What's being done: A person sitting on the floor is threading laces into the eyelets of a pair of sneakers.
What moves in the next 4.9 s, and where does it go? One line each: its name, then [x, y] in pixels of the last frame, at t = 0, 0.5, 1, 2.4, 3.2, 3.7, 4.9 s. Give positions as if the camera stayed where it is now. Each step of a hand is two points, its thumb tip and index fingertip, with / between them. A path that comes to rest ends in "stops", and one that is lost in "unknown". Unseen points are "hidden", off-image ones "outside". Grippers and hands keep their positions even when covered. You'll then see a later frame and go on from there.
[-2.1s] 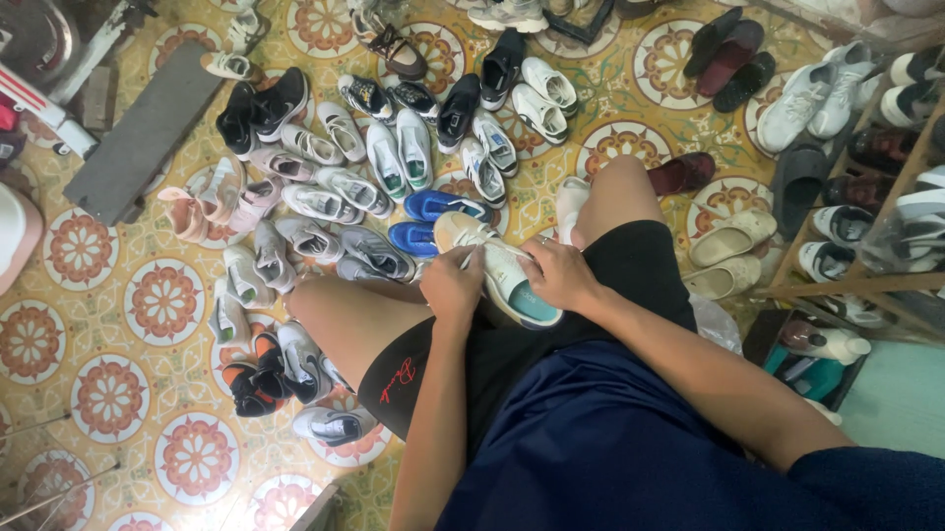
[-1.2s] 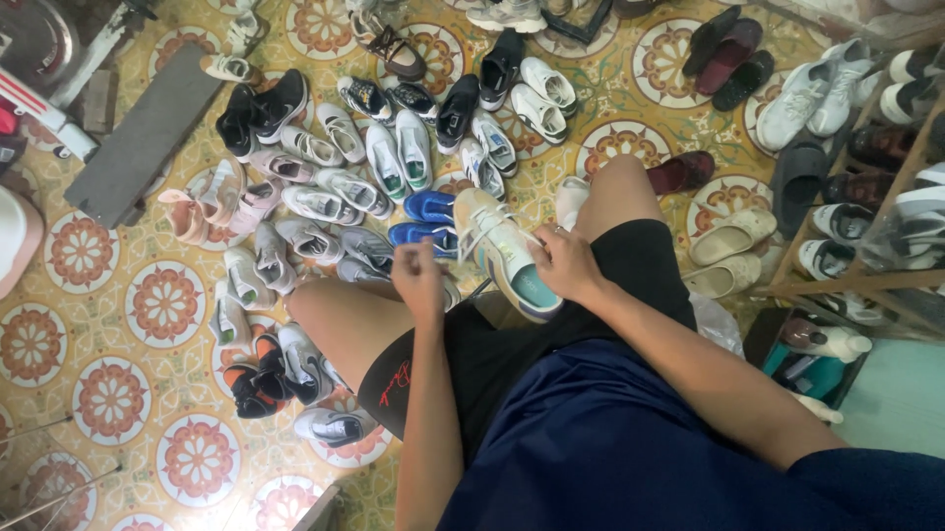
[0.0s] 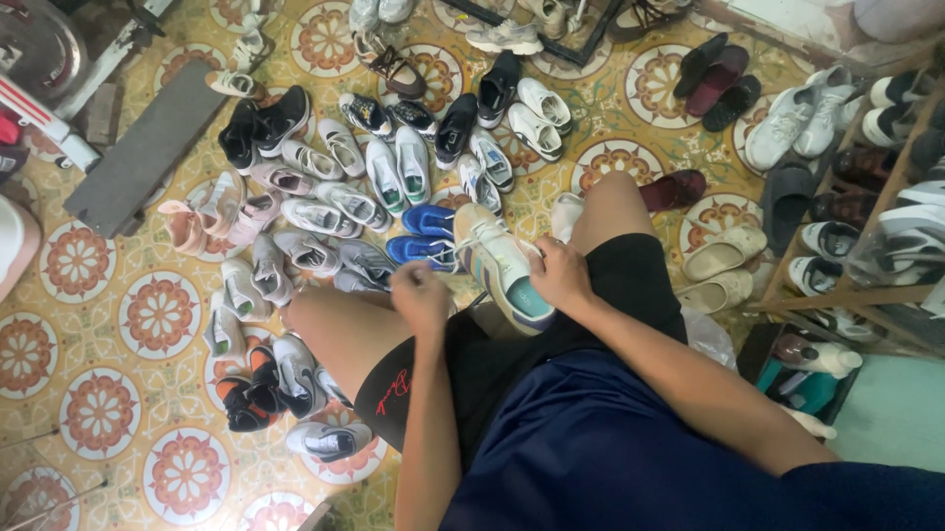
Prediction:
white and beige sneaker with teal insole: [502, 267] [503, 263] [503, 267] [496, 286] [499, 282] [499, 282] [477, 244]
white shoelace: [464, 245] [436, 254] [437, 258] [470, 255] [479, 252] [477, 249] [459, 206]
left hand: [424, 270]/[430, 271] [350, 292]/[351, 293] [348, 300]/[346, 302] [479, 261]/[477, 260] [482, 264]/[483, 256] [484, 259]/[477, 254] [449, 225]/[438, 217]
right hand: [530, 254]/[536, 255] [533, 249]/[540, 253] [534, 250]/[539, 251] [487, 261]/[484, 244] [492, 251]/[492, 248] [490, 244]/[487, 244] [504, 222]/[505, 211]

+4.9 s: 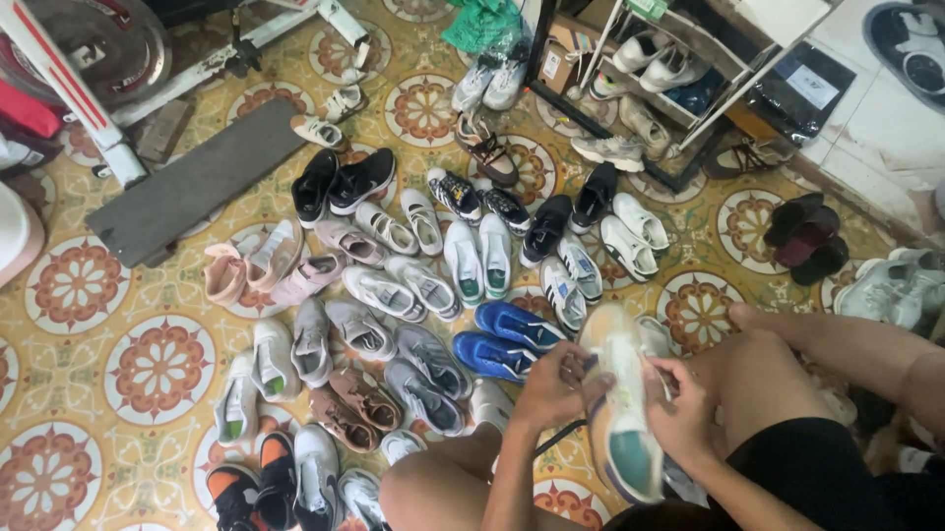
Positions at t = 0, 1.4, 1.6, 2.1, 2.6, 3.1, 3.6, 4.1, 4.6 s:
white and beige sneaker with teal insole: [622, 404] [570, 366] [569, 362] [593, 379] [628, 378] [650, 389] [613, 392] [631, 408] [639, 433]
white shoelace: [617, 358] [542, 323] [547, 315] [585, 330] [626, 350] [641, 359] [638, 350] [630, 370] [626, 379]
left hand: [603, 379]/[583, 363] [555, 340]/[552, 351] [544, 334]/[543, 338] [576, 359]/[574, 351] [614, 385]/[612, 376] [646, 397]/[649, 391] [589, 385]/[582, 386] [611, 396]/[603, 397] [628, 406]/[617, 413]
right hand: [648, 380]/[649, 366] [566, 320]/[573, 321] [581, 318]/[589, 318] [632, 328]/[636, 313] [649, 368]/[647, 353] [653, 365]/[655, 356] [687, 358]/[688, 354] [653, 372]/[660, 351] [631, 381]/[637, 377]

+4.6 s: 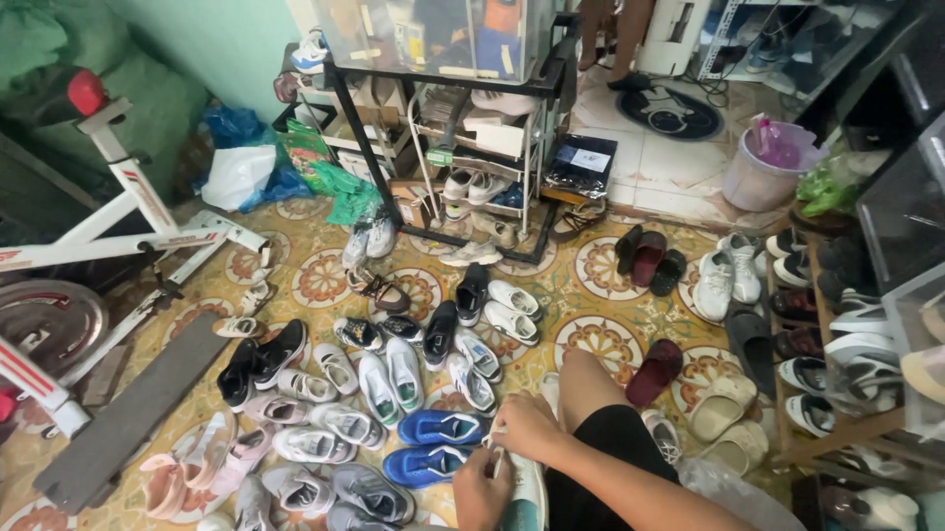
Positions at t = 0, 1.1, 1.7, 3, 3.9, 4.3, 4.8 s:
white and beige sneaker with teal insole: [520, 479] [520, 478] [503, 464] [511, 481] [517, 472] [516, 481] [504, 478]
white shoelace: [495, 437] [506, 432] [538, 397] [504, 432] [542, 430] [528, 452] [531, 442]
left hand: [505, 460]/[499, 469] [500, 450]/[493, 458] [479, 449]/[473, 451] [498, 455]/[492, 463] [495, 452]/[489, 456] [494, 457]/[494, 430] [480, 449]/[489, 429]
right hand: [496, 436]/[504, 431] [530, 439]/[527, 434] [617, 370]/[614, 369] [520, 437]/[519, 428] [580, 430]/[588, 431] [547, 468]/[560, 478] [566, 447]/[584, 457]

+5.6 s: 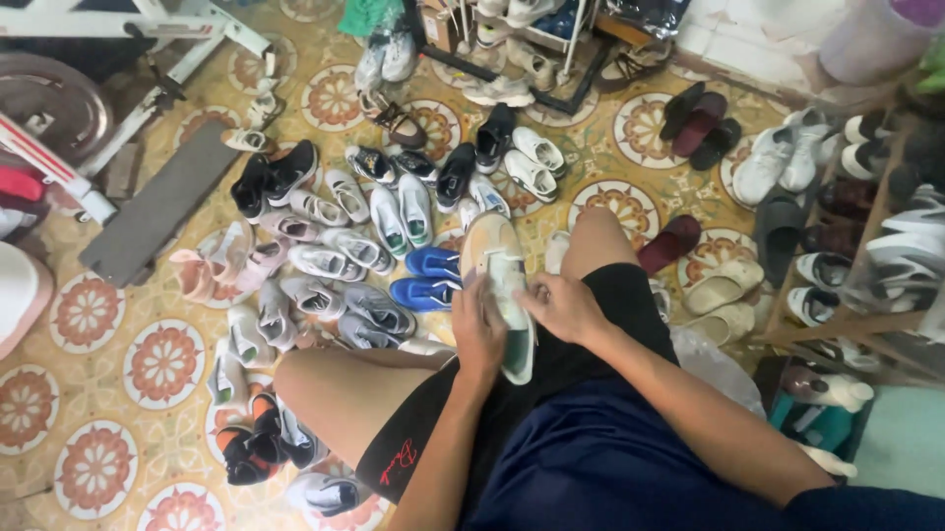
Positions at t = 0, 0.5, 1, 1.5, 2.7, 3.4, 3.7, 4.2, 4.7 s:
white and beige sneaker with teal insole: [501, 295] [492, 307] [494, 308] [492, 310] [484, 321] [484, 325] [479, 328] [478, 333] [478, 324]
white shoelace: [502, 265] [490, 278] [491, 281] [484, 282] [483, 303] [477, 305] [476, 310] [466, 320] [473, 309]
left hand: [489, 295]/[488, 276] [490, 286]/[483, 274] [489, 283]/[487, 280] [475, 292]/[475, 292] [479, 308]/[472, 310] [475, 330]/[464, 342] [470, 340]/[471, 342] [457, 358]/[436, 365] [475, 324]/[462, 316]
right hand: [513, 304]/[535, 304] [510, 307]/[532, 315] [514, 310]/[533, 318] [520, 303]/[536, 316] [509, 330]/[529, 336] [514, 331]/[531, 335] [515, 332]/[525, 332] [513, 334]/[527, 338] [511, 338]/[520, 335]

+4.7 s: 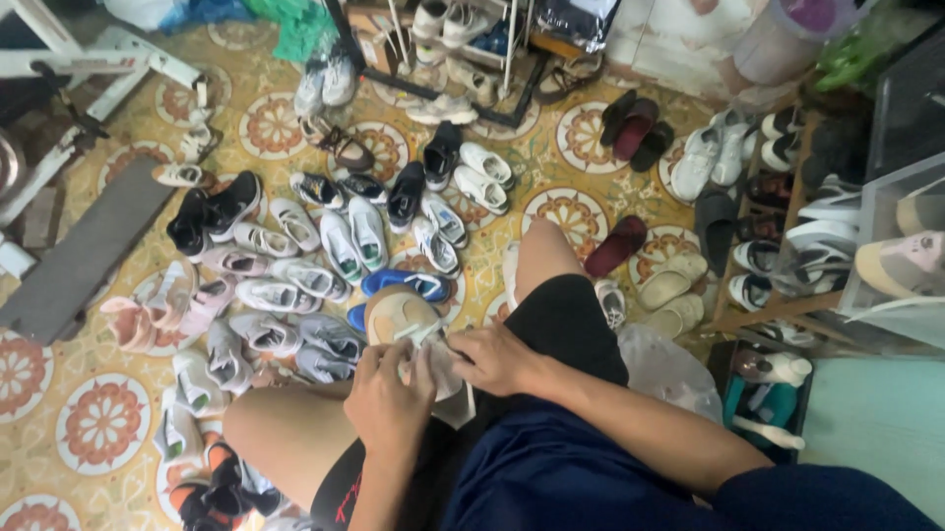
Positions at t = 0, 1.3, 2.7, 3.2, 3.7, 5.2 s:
white and beige sneaker with teal insole: [422, 351] [433, 344] [434, 343] [440, 330] [439, 330] [429, 278]
white shoelace: [415, 336] [421, 334] [434, 321] [425, 312] [425, 307] [422, 268]
left hand: [418, 352]/[405, 345] [396, 391]/[397, 353] [432, 330]/[431, 334] [380, 386]/[370, 375] [349, 374]/[334, 369] [407, 270]/[403, 275]
right hand: [457, 361]/[466, 357] [467, 347]/[484, 349] [464, 353]/[479, 355] [474, 334]/[488, 335] [469, 333]/[487, 335] [456, 304]/[473, 286]

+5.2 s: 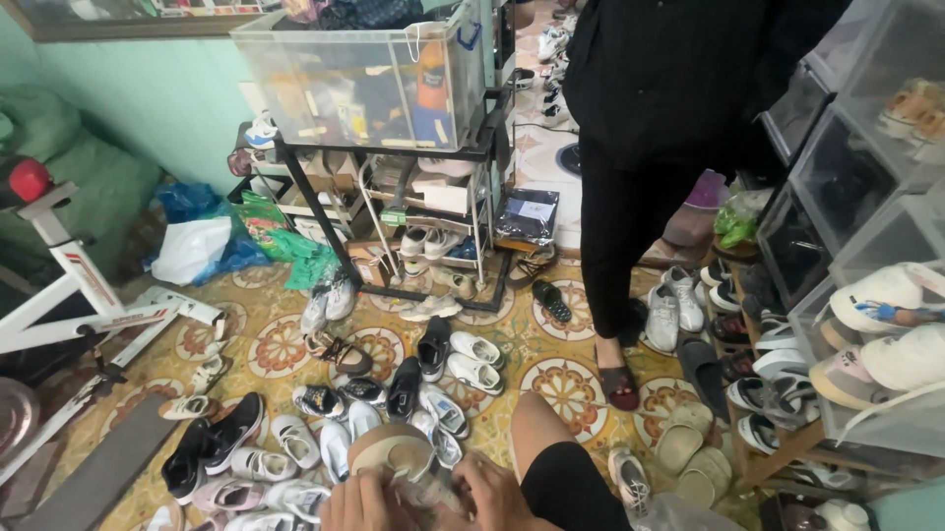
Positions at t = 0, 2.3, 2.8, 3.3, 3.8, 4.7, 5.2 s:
white and beige sneaker with teal insole: [413, 479] outside outside outside outside outside outside
white shoelace: [406, 469] outside outside outside outside outside outside
left hand: [392, 473]/[389, 479] outside outside outside outside outside outside
right hand: [442, 506]/[458, 482] outside/[477, 523] outside/[470, 530] outside outside stops

